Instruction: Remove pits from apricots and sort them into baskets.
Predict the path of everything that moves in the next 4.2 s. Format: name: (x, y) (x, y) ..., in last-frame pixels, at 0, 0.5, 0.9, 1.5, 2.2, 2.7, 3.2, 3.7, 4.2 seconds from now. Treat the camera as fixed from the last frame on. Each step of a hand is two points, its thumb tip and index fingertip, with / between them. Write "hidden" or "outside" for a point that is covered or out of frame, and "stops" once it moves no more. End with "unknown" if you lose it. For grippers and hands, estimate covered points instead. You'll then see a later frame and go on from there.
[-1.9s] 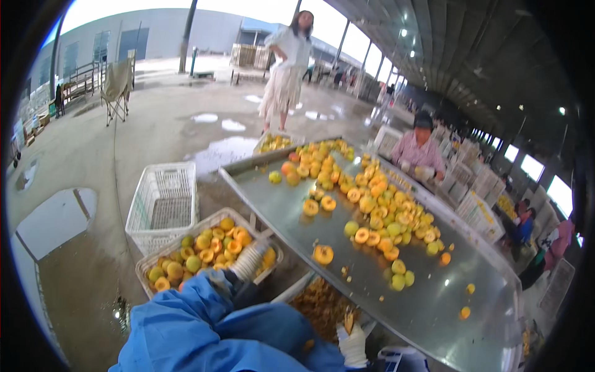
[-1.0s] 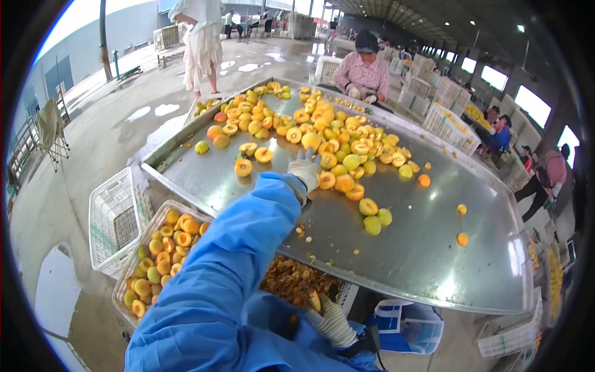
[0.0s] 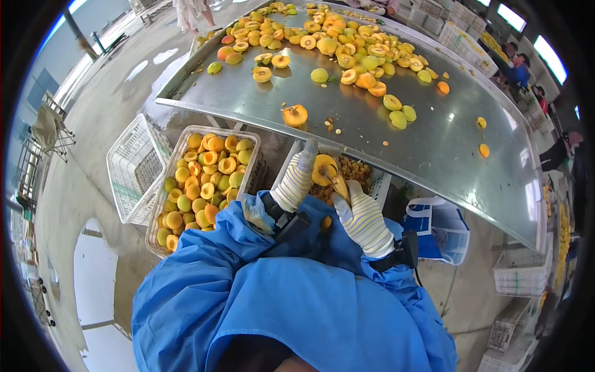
wooden-handled pitting knife: (339, 184) (329, 193) (330, 186) (330, 195) (363, 191) (353, 194) (345, 199) (339, 203) (349, 179)
yellow-green apricot half: (319, 75) (319, 75) (319, 75) (319, 75) (319, 75) (319, 75) (319, 75) (324, 104) (330, 148)
left hand: (310, 141)/(335, 153) (315, 152)/(333, 168) (300, 152)/(329, 155) (319, 143)/(336, 154) (260, 165)/(256, 158) (206, 173)/(197, 163) (314, 82)/(316, 72) (332, 86)/(327, 79) (319, 117)/(343, 132)
right hand: (335, 197)/(346, 191) (327, 208)/(332, 198) (330, 200)/(326, 188) (339, 193)/(325, 209) (359, 196)/(359, 198) (349, 201)/(351, 208) (340, 207)/(342, 203) (337, 207)/(334, 202) (344, 195)/(349, 186)

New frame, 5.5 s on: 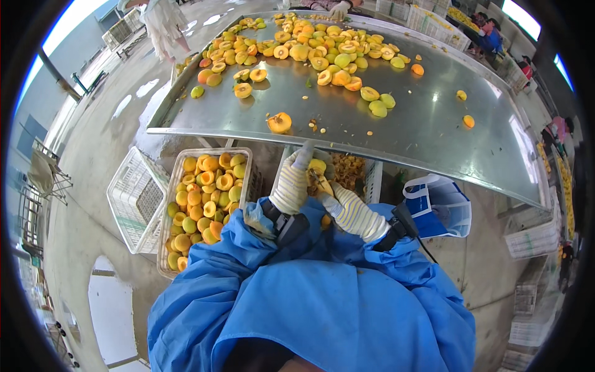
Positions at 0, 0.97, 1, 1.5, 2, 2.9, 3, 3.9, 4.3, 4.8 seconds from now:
wooden-handled pitting knife: (324, 184) (325, 191) (325, 191) (333, 187) (335, 182) (363, 165) (358, 167) (384, 136) (383, 146) (372, 150)
yellow-green apricot half: (317, 167) (324, 168) (325, 168) (331, 164) (331, 158) (299, 161) (283, 167) hidden hidden hidden
left hand: (305, 145)/(323, 157) (322, 146)/(332, 159) (323, 145)/(332, 157) (330, 140)/(340, 152) (323, 134)/(338, 146) (281, 143)/(303, 142) (270, 156)/(285, 148) (221, 260)/(201, 245) (228, 261)/(208, 247) (232, 262)/(214, 248)
right hand: (322, 197)/(319, 190) (329, 187)/(322, 205) (329, 187)/(322, 205) (342, 183)/(330, 199) (346, 180)/(333, 195) (363, 169)/(355, 176) (360, 173)/(353, 180) (381, 144)/(385, 134) (387, 147)/(393, 138) (374, 146)/(378, 144)

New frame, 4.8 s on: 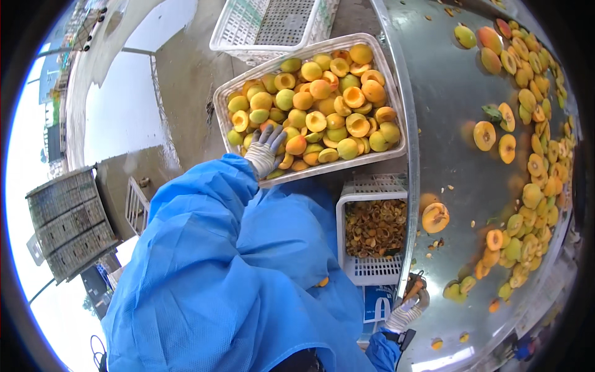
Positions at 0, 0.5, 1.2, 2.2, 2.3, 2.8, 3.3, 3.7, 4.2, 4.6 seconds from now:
wooden-handled pitting knife: (414, 288) (423, 287) (434, 217) (461, 208) hidden hidden hidden hidden hidden hidden
white crate full of pitted apricot halves: (310, 110) (310, 110) (310, 110) (310, 110) (310, 110) (297, 115) (340, 109) (283, 124) (269, 131) (271, 129)
left hand: (280, 158)/(283, 133) (263, 197)/(253, 174) (256, 244)/(255, 241) (234, 261)/(234, 258) (235, 249)/(238, 245) (255, 172)/(244, 163) (257, 156)/(254, 147) (226, 154)/(225, 144) (218, 166)/(215, 161) (219, 160)/(219, 154)
right hand: (415, 295)/(420, 292) (425, 288)/(433, 288) (420, 218)/(437, 200) (429, 203)/(442, 193) (428, 209)/(435, 204) (383, 123)/(392, 115) (432, 110)/(438, 110) (377, 119)/(385, 122) (360, 106)/(364, 107) (355, 94)/(354, 101)

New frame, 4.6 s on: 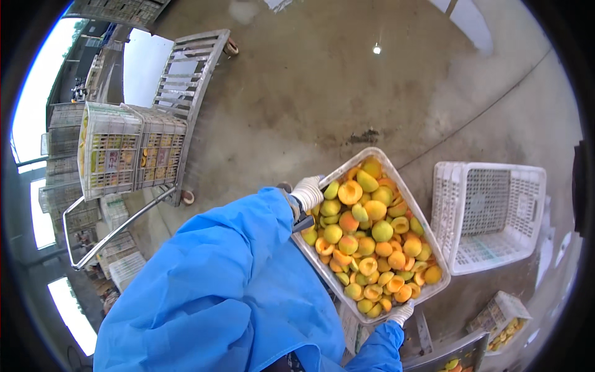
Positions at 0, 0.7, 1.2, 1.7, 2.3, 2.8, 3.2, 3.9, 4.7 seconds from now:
white crate full of pitted apricot halves: (370, 237) (330, 239) (78, 219) (45, 141) (76, 140) (79, 142) (81, 143) (91, 121) (103, 122)
left hand: (320, 191)/(325, 182) (233, 193)/(243, 188) (30, 246)/(40, 235) unknown
right hand: (412, 296)/(406, 291) (431, 309)/(419, 299) unknown

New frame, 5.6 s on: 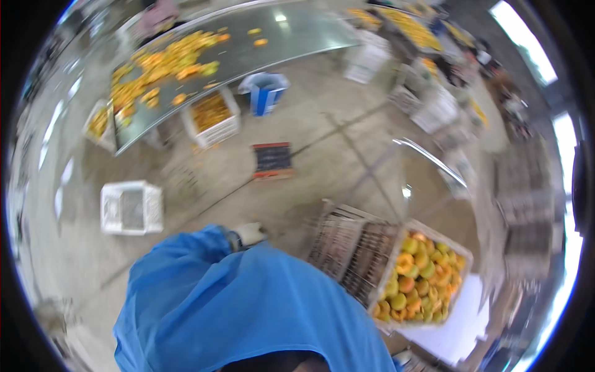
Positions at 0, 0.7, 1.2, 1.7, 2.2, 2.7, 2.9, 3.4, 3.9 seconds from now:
empty white plastic crate: (131, 207) (131, 207) (131, 207) (131, 207) (131, 207) (131, 207) (131, 207) (141, 213) (167, 185)
white crate of pits and scraps: (211, 116) (211, 116) (211, 116) (211, 116) (211, 116) (211, 132) (215, 131) (218, 132) (212, 131)
small orange apricot scrap: hidden (191, 155) (191, 155) (191, 155) (194, 148) (197, 141) hidden hidden hidden
left hand: (267, 238)/(262, 232) (205, 196)/(203, 198) (181, 202)/(182, 207) (159, 186)/(151, 185) (210, 165)/(209, 160) (195, 140)/(191, 137) (175, 155)/(164, 157) (174, 212)/(168, 215) (197, 181)/(191, 179)
right hand: (411, 336)/(419, 336) (326, 199)/(329, 198) (301, 115)/(304, 116) (233, 132)/(237, 133) (228, 145)/(221, 139) (233, 143)/(230, 139) (234, 141)/(235, 139) (236, 144)/(235, 143) (229, 142)/(225, 142)

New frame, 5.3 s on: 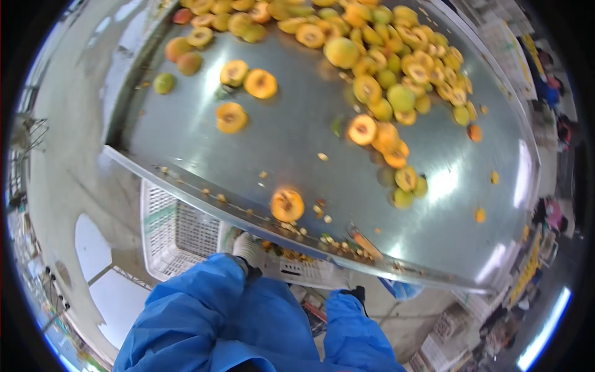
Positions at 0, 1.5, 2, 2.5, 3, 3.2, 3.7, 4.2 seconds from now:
white crate of pits and scraps: (293, 258) (263, 251) (263, 251) (263, 251) (263, 251) (263, 251) hidden hidden
left hand: (254, 238)/(256, 235) outside outside/(186, 371) (94, 326)/(96, 322) (54, 253)/(57, 249) (32, 194)/(35, 192) (73, 45)/(77, 45) outside
right hand: (336, 259)/(345, 254) (312, 256)/(315, 247) (227, 271)/(233, 263) (221, 268)/(228, 261) (66, 165)/(72, 162) (75, 130)/(81, 128) (124, 60)/(128, 64) (148, 61)/(159, 64)

